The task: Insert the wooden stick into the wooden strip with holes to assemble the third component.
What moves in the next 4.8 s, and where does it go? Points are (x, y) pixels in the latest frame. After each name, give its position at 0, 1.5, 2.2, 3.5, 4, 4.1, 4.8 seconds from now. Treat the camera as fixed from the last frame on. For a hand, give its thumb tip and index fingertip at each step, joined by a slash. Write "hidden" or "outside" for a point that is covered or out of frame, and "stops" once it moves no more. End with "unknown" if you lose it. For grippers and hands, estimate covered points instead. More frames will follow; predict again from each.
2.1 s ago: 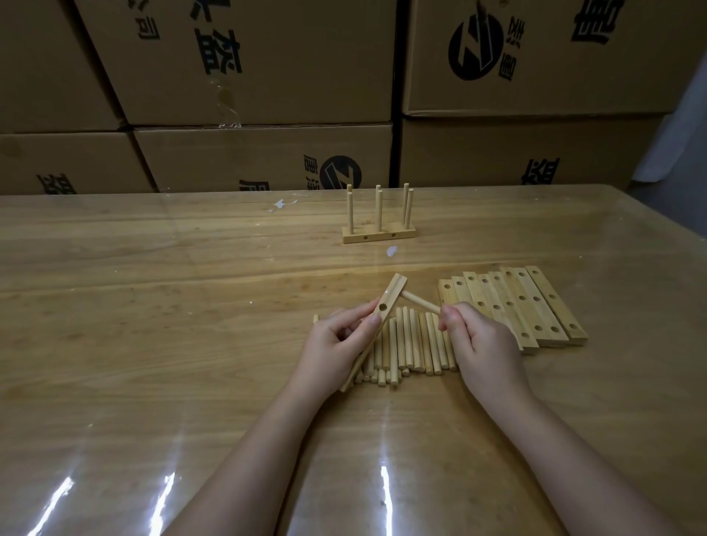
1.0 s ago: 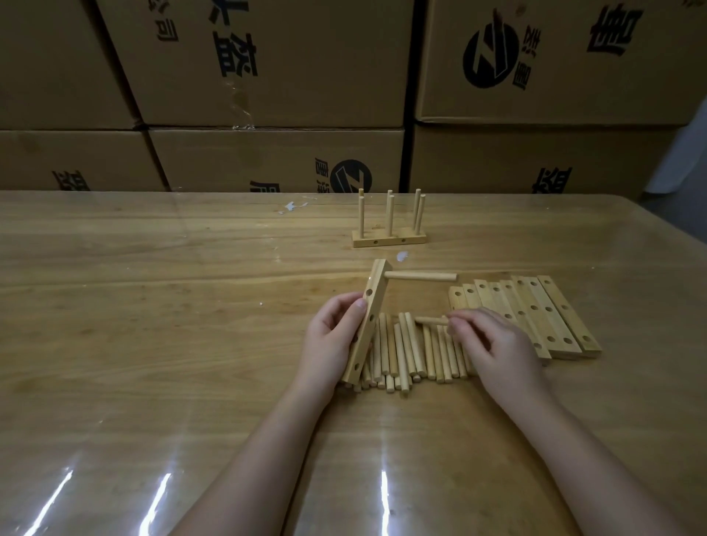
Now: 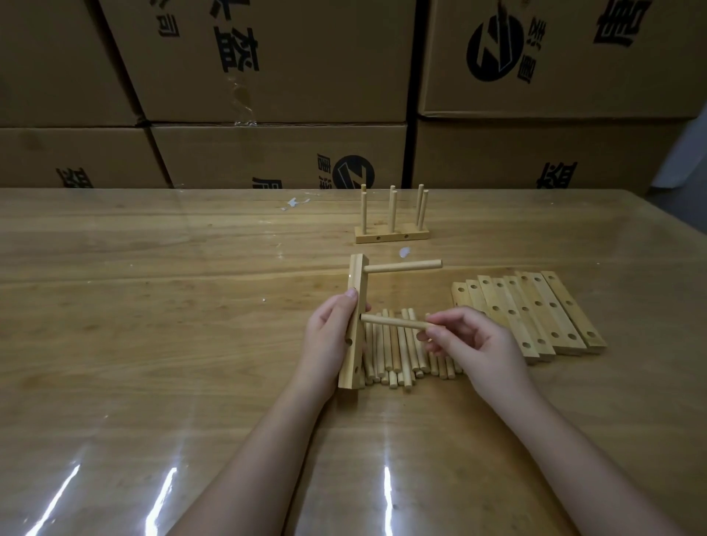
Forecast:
wooden strip with holes: (353, 322) (357, 328) (373, 338) (364, 329) (339, 315) (334, 310) (343, 306)
round wooden stick: (403, 266) (410, 280) (436, 303) (421, 283) (369, 245) (358, 240) (348, 238)
round wooden stick: (400, 323) (404, 329) (416, 349) (414, 336) (372, 294) (364, 288) (378, 272)
left hand: (354, 291)/(373, 311) (362, 297)/(369, 322) (384, 306)/(394, 331) (370, 298)/(381, 323) (335, 282)/(363, 297) (328, 281)/(352, 296) (336, 281)/(348, 284)
right hand: (430, 332)/(424, 321) (433, 336)/(422, 327) (405, 351)/(401, 344) (453, 310)/(429, 311) (402, 367)/(396, 323) (408, 360)/(399, 320) (433, 344)/(422, 309)

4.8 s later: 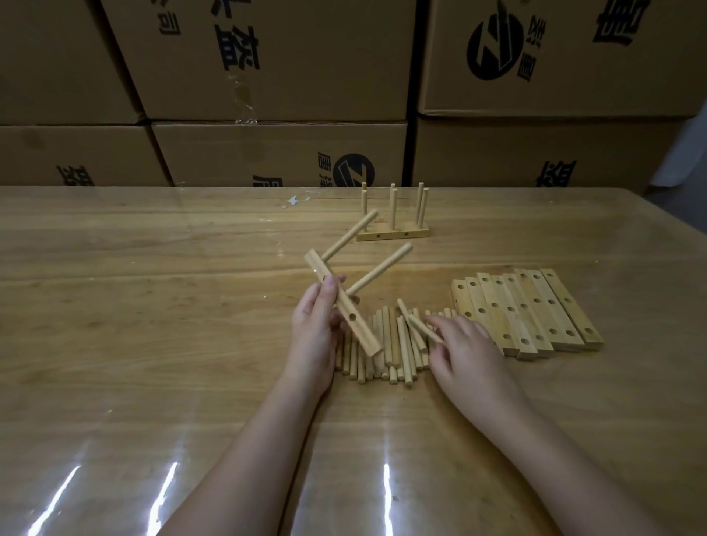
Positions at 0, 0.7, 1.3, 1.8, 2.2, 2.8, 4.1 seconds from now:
wooden strip with holes: (344, 303) (345, 314) (351, 318) (344, 316) (339, 314) (343, 316) (338, 314)
round wooden stick: (349, 235) (382, 253) (400, 267) (380, 253) (371, 248) (382, 256) (373, 253)
round wooden stick: (379, 269) (387, 303) (399, 320) (388, 300) (380, 294) (388, 304) (382, 298)
round wooden stick: (429, 330) (392, 369) (392, 372) (397, 353) (393, 354) (387, 362) (386, 351)
left hand: (337, 278)/(349, 281) (336, 282)/(362, 284) (352, 288)/(371, 290) (336, 282)/(362, 286) (329, 281)/(356, 285) (334, 283)/(361, 287) (329, 283)/(351, 284)
right hand: (433, 340)/(422, 305) (379, 375)/(373, 361) (377, 379)/(372, 368) (386, 361)/(388, 351) (393, 359)/(388, 351) (386, 369)/(375, 359) (410, 345)/(406, 356)

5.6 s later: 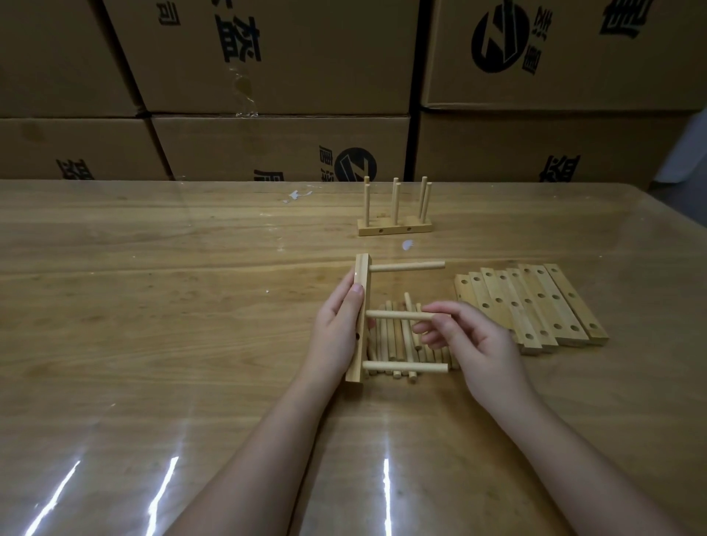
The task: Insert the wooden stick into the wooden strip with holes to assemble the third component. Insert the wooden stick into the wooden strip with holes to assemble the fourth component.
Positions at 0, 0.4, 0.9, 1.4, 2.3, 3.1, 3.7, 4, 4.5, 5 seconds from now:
wooden strip with holes: (360, 317) (360, 318) (360, 318) (358, 319) (365, 294) (399, 295) (410, 289) (384, 254) (395, 241) (392, 236)
round wooden stick: (407, 266) (408, 266) (407, 267) (409, 271) (354, 222) (360, 243) (370, 246) (355, 221) (364, 217) (363, 213)
round wooden stick: (407, 315) (407, 316) (406, 317) (406, 318) (391, 251) (408, 249) (415, 247) (391, 221) (395, 215) (393, 211)
round wooden stick: (405, 366) (406, 368) (404, 369) (401, 373) (430, 286) (458, 257) (464, 250) (426, 224) (427, 214) (424, 209)
left hand: (361, 282)/(366, 267) (361, 284)/(366, 263) (359, 284)/(357, 259) (359, 286)/(359, 262) (359, 282)/(354, 272) (366, 294)/(355, 271) (364, 290)/(361, 269) (349, 253)/(347, 241) (365, 241)/(358, 233) (362, 234)/(352, 227)
right hand: (435, 320)/(419, 310) (437, 322)/(420, 311) (436, 323)/(420, 312) (433, 321)/(419, 310) (407, 336)/(412, 310) (458, 300)/(465, 282) (467, 297)/(472, 280) (456, 308)/(459, 299) stops

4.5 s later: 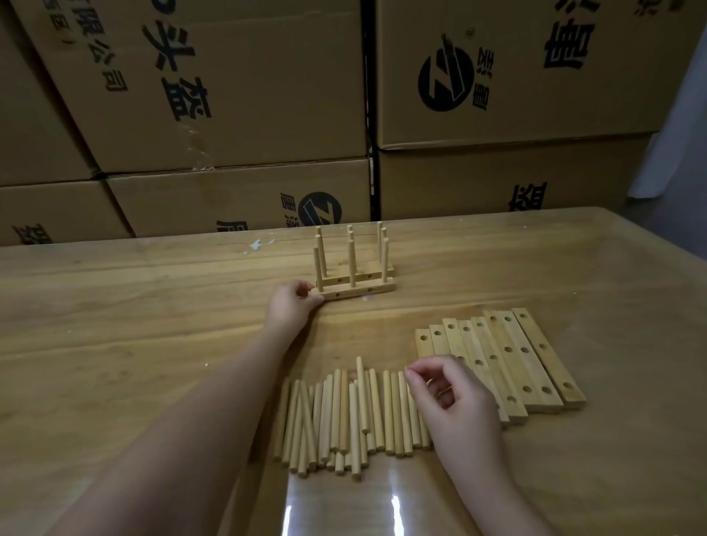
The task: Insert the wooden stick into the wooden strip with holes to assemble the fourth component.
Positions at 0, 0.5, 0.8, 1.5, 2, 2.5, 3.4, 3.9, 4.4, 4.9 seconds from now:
round wooden stick: (318, 270) (319, 263) (314, 259) stops
wooden strip with holes: (548, 356) (548, 356) (548, 356) (548, 356) (548, 356) (548, 356) (544, 355) (514, 315) (321, 377) (273, 366)
left hand: (321, 295)/(315, 286) (321, 285)/(311, 278) (316, 282)/(306, 272) (339, 279)/(313, 279) (342, 275)/(315, 285) (340, 314)/(342, 305) (297, 364)/(312, 366) (306, 366)/(323, 388) (314, 372)/(328, 379) (261, 347)/(288, 349)
right hand: (405, 380)/(405, 376) (404, 380)/(404, 376) (406, 379)/(405, 376) (408, 376)/(407, 375) (407, 378)/(407, 376) (408, 377)/(408, 375) (528, 372)/(548, 349) (533, 340)/(545, 320) (336, 433)/(351, 411) (339, 439)/(343, 376)

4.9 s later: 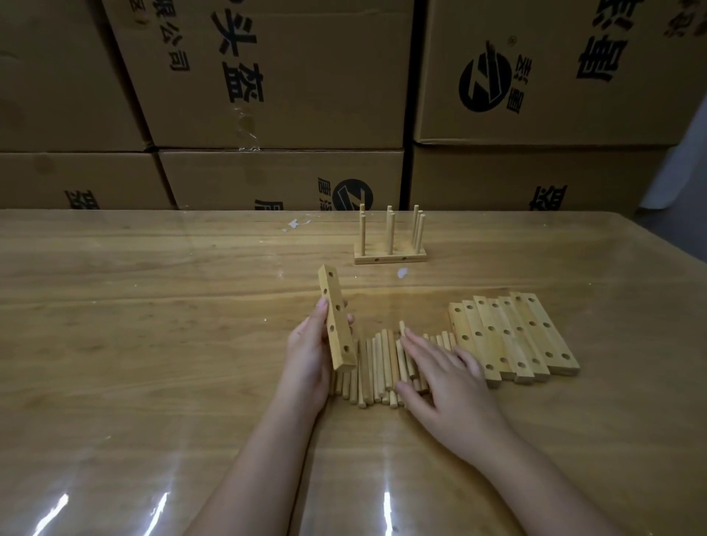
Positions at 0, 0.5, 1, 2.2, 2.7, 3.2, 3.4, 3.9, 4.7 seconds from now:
wooden strip with holes: (337, 317) (342, 320) (356, 325) (380, 342) (385, 348) (390, 351) (389, 352) (384, 345) (378, 342)
round wooden stick: (408, 349) (424, 366) (439, 322) (445, 334) (449, 337) (454, 342) (453, 342) (448, 330) (439, 313)
left hand: (330, 299)/(349, 306) (335, 302)/(356, 306) (352, 306)/(375, 325) (382, 326)/(392, 318) (389, 332)/(399, 323) (396, 338)/(407, 324) (398, 338)/(407, 324) (389, 329)/(398, 317) (381, 324)/(388, 310)
right hand: (394, 378)/(395, 331) (407, 375)/(410, 365) (436, 345)/(437, 315) (438, 336)/(441, 326) (439, 336)/(442, 330) (442, 341)/(443, 336) (441, 341)/(442, 336) (442, 332)/(452, 314) (469, 327)/(456, 329)

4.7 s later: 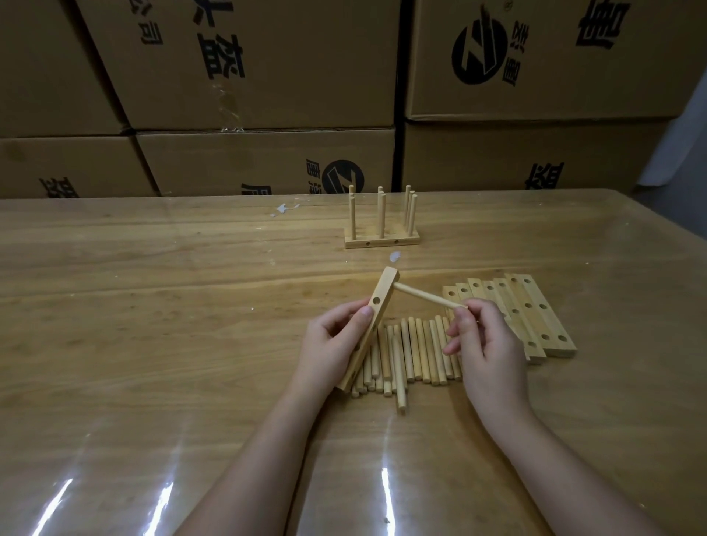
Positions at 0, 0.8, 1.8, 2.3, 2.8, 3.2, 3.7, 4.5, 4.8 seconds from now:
wooden strip with holes: (368, 329) (342, 312) (336, 305) (350, 307) (351, 307) (351, 308) (361, 315) (375, 323) (373, 326)
round wooden stick: (431, 297) (385, 258) (334, 239) (364, 240) (363, 241) (372, 243) (397, 256) (411, 262) (416, 267)
round wooden stick: (399, 368) (399, 368) (397, 320) (398, 316) (431, 328) (401, 319) (404, 323) (425, 318) (424, 319)
left hand: (371, 310)/(378, 296) (335, 293)/(347, 289) (323, 289)/(341, 285) (342, 295)/(353, 290) (338, 295)/(352, 291) (343, 296)/(356, 291) (356, 306)/(368, 305) (370, 318)/(370, 302) (371, 320)/(382, 309)
right hand: (462, 311)/(449, 313) (394, 364)/(388, 343) (419, 333)/(417, 317) (419, 332)/(422, 316) (440, 316)/(430, 302) (414, 334)/(399, 320) (417, 329)/(407, 313) (447, 324)/(428, 308) (440, 317)/(424, 307)

